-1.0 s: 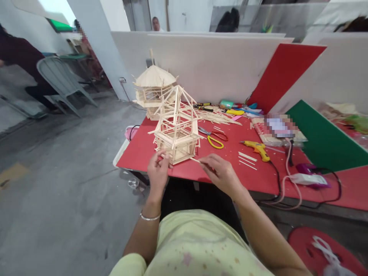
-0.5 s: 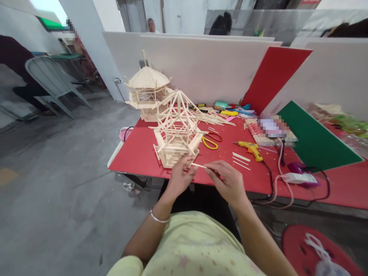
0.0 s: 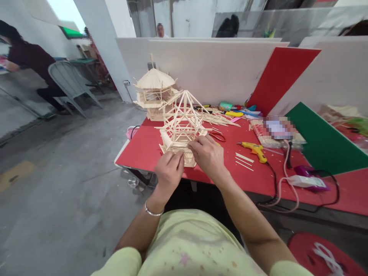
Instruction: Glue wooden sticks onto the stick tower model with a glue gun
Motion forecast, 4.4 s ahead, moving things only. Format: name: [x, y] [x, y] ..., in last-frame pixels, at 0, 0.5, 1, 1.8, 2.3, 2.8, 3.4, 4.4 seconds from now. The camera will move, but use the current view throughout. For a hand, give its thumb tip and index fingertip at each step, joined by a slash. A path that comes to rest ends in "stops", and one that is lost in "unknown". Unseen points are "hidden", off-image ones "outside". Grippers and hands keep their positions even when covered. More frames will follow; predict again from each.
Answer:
short wooden stick: [184, 150] [184, 143] [186, 143] hidden hidden hidden [155, 142] [159, 138]
yellow hot glue gun: [255, 150] [255, 150] [255, 150] [255, 150] [255, 147] [236, 145] [198, 139] [194, 140]
left hand: [182, 157]/[183, 152] [181, 151]/[181, 140] [182, 154]/[181, 141] [178, 148]/[183, 146] [181, 146]/[186, 143] unknown
right hand: [194, 145]/[191, 146] [191, 141]/[188, 142] [199, 145]/[198, 139] [214, 157]/[212, 147] [259, 154]/[260, 153] unknown

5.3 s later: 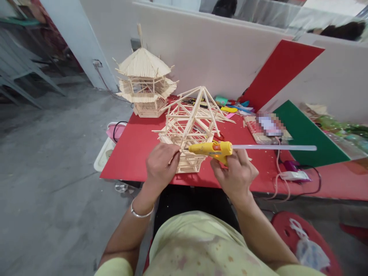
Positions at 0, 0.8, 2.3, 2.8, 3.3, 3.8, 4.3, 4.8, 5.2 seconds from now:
short wooden stick: [177, 152] hidden hidden hidden [193, 151] [192, 152] [191, 149] hidden hidden
yellow hot glue gun: [215, 150] [238, 151] [266, 146] [260, 149] [255, 152] stops
left hand: [179, 153]/[182, 151] [189, 152]/[195, 150] [189, 153]/[193, 149] [190, 153]/[193, 148] [181, 155]/[174, 145] [189, 152]/[181, 148] [188, 150]/[180, 150] [197, 151]/[195, 150] [194, 152]/[194, 149]
right hand: [217, 157]/[222, 158] [239, 158]/[242, 159] [255, 155]/[261, 157] [251, 148]/[247, 144] [211, 151]/[205, 144] [204, 174]/[198, 158] [203, 168]/[199, 149] [207, 170]/[202, 152] [208, 170]/[203, 152]

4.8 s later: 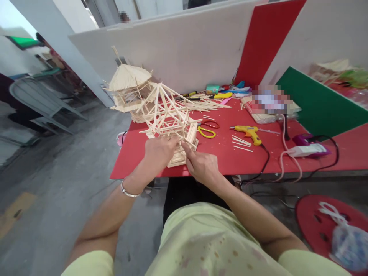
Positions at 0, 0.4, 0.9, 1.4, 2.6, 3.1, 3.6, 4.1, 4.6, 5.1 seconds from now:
short wooden stick: hidden hidden hidden hidden hidden hidden [160, 142] [153, 141] [155, 145] [212, 170]
left hand: [175, 141]/[176, 141] [173, 143]/[176, 140] [175, 143]/[177, 141] [175, 145]/[178, 138] [168, 143]/[172, 140] [168, 143]/[171, 142] [162, 143]/[163, 142] [158, 142]/[159, 143] [160, 147]/[159, 144] [208, 173]/[218, 166]
right hand: [189, 157]/[183, 142] [191, 158]/[184, 142] [190, 157]/[184, 142] [189, 157]/[184, 142] [187, 157]/[181, 141] [187, 158]/[182, 141] [187, 162]/[180, 148] [184, 163]/[177, 152] [196, 161]/[193, 155] [214, 133]/[211, 132]

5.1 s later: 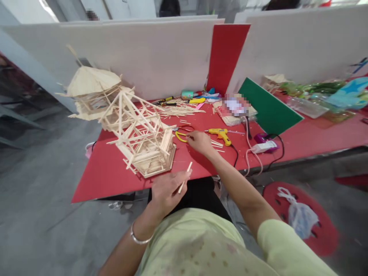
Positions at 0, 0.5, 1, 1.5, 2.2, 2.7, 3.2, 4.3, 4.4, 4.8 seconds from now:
short wooden stick: [185, 177] [200, 157] [203, 147] [193, 133] [187, 108] [201, 122] [198, 152] hidden hidden hidden
black and yellow cutting pliers: [167, 101] [167, 101] [167, 101] [164, 99] [187, 74] [246, 99] [220, 151] [198, 164] [198, 165] [192, 175]
left hand: [183, 181]/[190, 173] [198, 170]/[202, 155] [200, 145]/[201, 147] [193, 131]/[194, 136] [190, 107]/[188, 112] [203, 124]/[200, 123] [200, 154]/[200, 151] [179, 167]/[187, 164] [180, 167]/[187, 163] [179, 176]/[183, 177]
right hand: [190, 138]/[187, 137] [196, 131]/[193, 132] [172, 102]/[171, 98] [167, 102]/[167, 98] [186, 80]/[182, 85] [236, 125]/[234, 123] [218, 171]/[220, 153] [207, 178]/[201, 153] [207, 178]/[199, 155] [203, 188]/[194, 166]

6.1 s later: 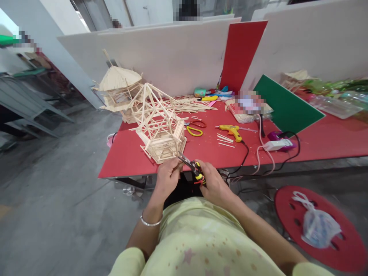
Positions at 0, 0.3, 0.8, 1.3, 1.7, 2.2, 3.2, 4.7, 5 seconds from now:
short wooden stick: hidden hidden hidden [178, 161] [179, 152] [164, 140] [167, 133] stops
black and yellow cutting pliers: [194, 169] [194, 173] [193, 172] [207, 148] [211, 149] stops
left hand: [183, 163]/[183, 172] [183, 167]/[183, 176] [178, 165]/[180, 168] [180, 161]/[182, 162] [181, 155]/[179, 154] [160, 147]/[160, 148] [153, 140]/[157, 138] [153, 144]/[158, 136] [155, 144]/[159, 136]
right hand: [204, 183]/[195, 161] [202, 187]/[196, 167] [200, 187]/[193, 168] [207, 157]/[213, 144] [182, 151]/[181, 151] [173, 134]/[172, 134] [180, 133]/[175, 132] [175, 141]/[167, 133] [176, 142]/[169, 134]

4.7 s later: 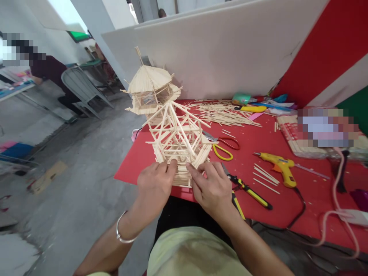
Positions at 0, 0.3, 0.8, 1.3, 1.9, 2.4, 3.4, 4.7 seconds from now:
short wooden stick: [181, 163] [182, 165] [183, 175] [222, 195] [230, 184] [225, 187] hidden hidden
black and yellow cutting pliers: [237, 186] [237, 186] [228, 177] [231, 185] [237, 197] [229, 192] [219, 215] [202, 214]
left hand: [166, 172]/[173, 162] [168, 173]/[175, 162] [179, 181]/[190, 177] [223, 200]/[225, 199] [230, 190]/[232, 184] [228, 188]/[232, 188] [212, 208]/[219, 202] [195, 215]/[203, 208]
right hand: [194, 176]/[185, 164] [195, 178]/[187, 166] [231, 184]/[230, 173] [234, 211]/[244, 185] [251, 228]/[246, 195] [238, 216]/[244, 189] [229, 246]/[222, 210] [210, 249]/[206, 210]

